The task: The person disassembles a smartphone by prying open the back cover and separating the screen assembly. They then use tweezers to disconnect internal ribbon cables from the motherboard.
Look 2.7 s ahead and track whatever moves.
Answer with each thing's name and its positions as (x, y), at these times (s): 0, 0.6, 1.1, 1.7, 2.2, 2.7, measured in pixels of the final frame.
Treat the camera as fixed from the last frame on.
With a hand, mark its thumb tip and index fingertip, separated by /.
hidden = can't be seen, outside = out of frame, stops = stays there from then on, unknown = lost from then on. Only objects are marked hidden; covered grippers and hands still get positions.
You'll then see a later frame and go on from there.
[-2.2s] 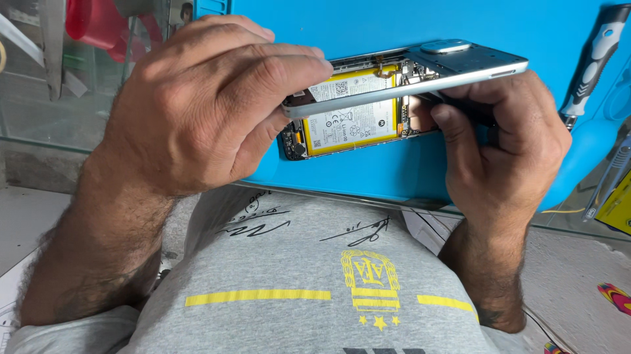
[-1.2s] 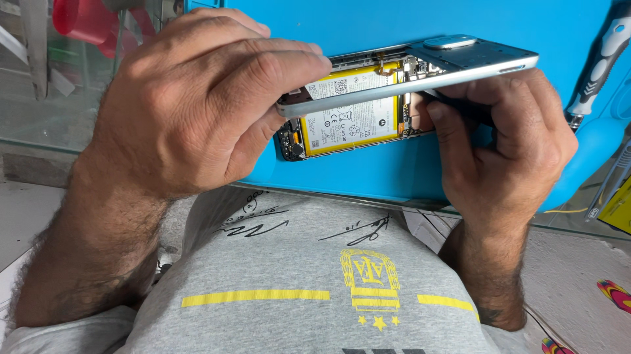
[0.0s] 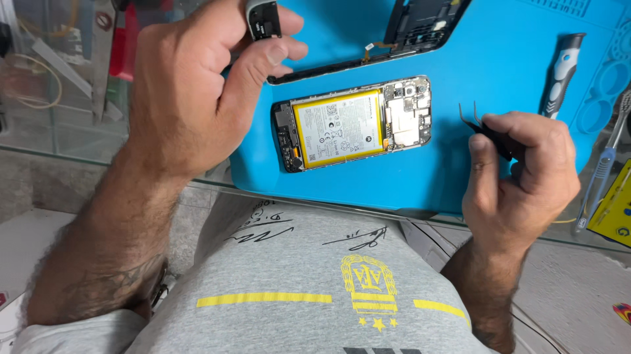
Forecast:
silver phone rear frame with camera bump: (365, 34) (334, 46) (345, 178) (374, 208) (152, 54) outside
black curved tweezers: (491, 136) (471, 138) stops
left hand: (283, 36)/(288, 27) (238, 107)/(264, 75) (230, 268)/(278, 135) (296, 303)/(332, 182) (182, 215)/outside unknown
right hand: (482, 128)/(493, 123) (424, 129)/(513, 79) (381, 152)/(412, 122) (410, 179)/(397, 207) (433, 174)/(453, 155) (443, 163)/(463, 140)

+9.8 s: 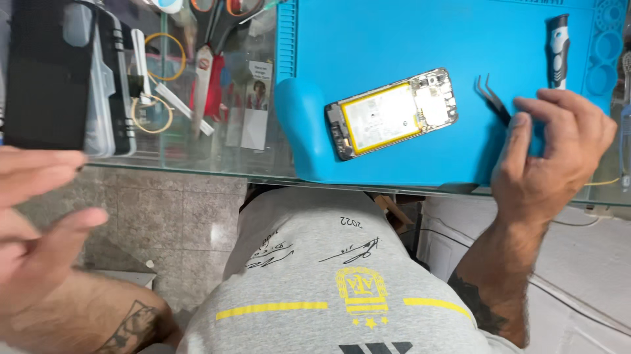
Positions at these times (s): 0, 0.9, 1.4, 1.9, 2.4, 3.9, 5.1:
opened smartphone with yellow-edged battery: (391, 114) (373, 124) (398, 101) (396, 106) (399, 102) (383, 101) (406, 82)
right hand: (524, 110)/(520, 103) (489, 137)/(487, 136) (427, 141)/(414, 124) (430, 115)/(422, 117) (431, 113)/(423, 112) (438, 153)/(440, 134) (432, 153)/(443, 133)

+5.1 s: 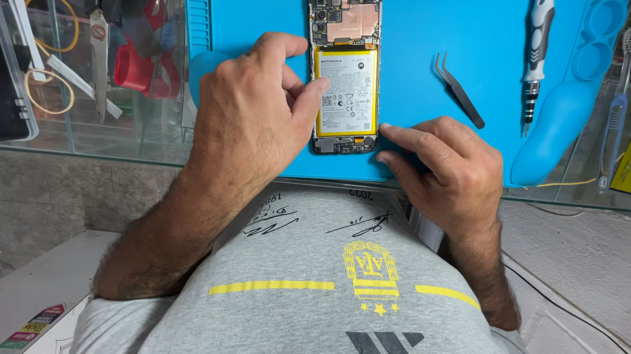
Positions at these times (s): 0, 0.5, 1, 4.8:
right hand: (379, 150)/(387, 128) (396, 143)/(403, 151) (395, 145)/(399, 148) (439, 193)/(418, 226)

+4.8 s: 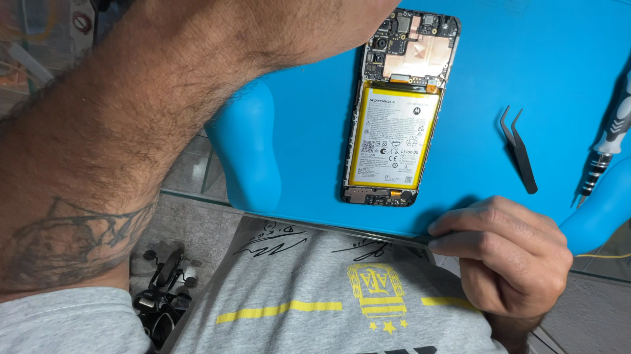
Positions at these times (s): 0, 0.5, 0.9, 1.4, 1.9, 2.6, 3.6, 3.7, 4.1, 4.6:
opened smartphone with yellow-edged battery: (399, 113) (388, 101) (380, 92) (370, 81) (360, 97) (358, 107) (358, 109) (358, 112) (357, 150) (357, 120)
black curved tweezers: (520, 153) (520, 153) (520, 153) (470, 123) (451, 162) (400, 181) stops
right hand: (460, 222)/(437, 251) (435, 210)/(434, 214) (459, 132)/(495, 114) (453, 108)/(469, 105) (450, 171)/(458, 148) (386, 170)/(398, 167) (379, 173)/(396, 173) (379, 173)/(396, 173) (381, 172)/(395, 170) (383, 170)/(397, 167)

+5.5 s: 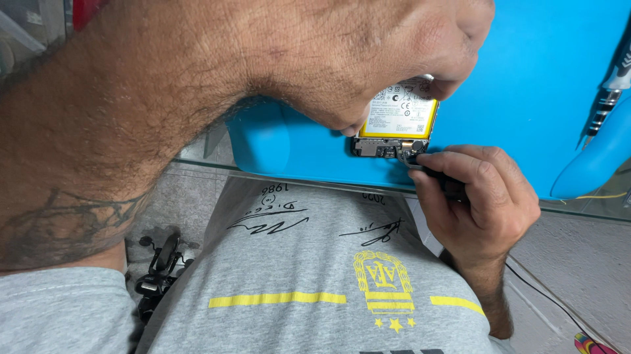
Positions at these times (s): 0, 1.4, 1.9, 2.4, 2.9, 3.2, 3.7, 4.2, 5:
opened smartphone with yellow-edged battery: (401, 102) (400, 106) (388, 136) (393, 134) (435, 124) (443, 124) (440, 125) (441, 126) (441, 131)
black curved tweezers: (440, 177) (440, 178) (432, 184) (436, 186) (498, 182) (484, 183) (478, 183) (479, 182) (457, 186)
left hand: (365, 111)/(423, 95) (370, 101)/(422, 93) (390, 137)/(396, 132) (378, 138)/(414, 121) (424, 125)/(420, 60) (429, 129)/(423, 61) (414, 132)/(428, 63) (407, 128)/(419, 54) (429, 134)/(434, 65)
right hand: (414, 161)/(432, 159) (415, 157)/(430, 161) (409, 162)/(428, 166) (410, 167)/(432, 169) (471, 162)/(479, 167) (459, 163)/(468, 171) (451, 162)/(461, 170) (453, 158)/(462, 168) (442, 161)/(460, 177)

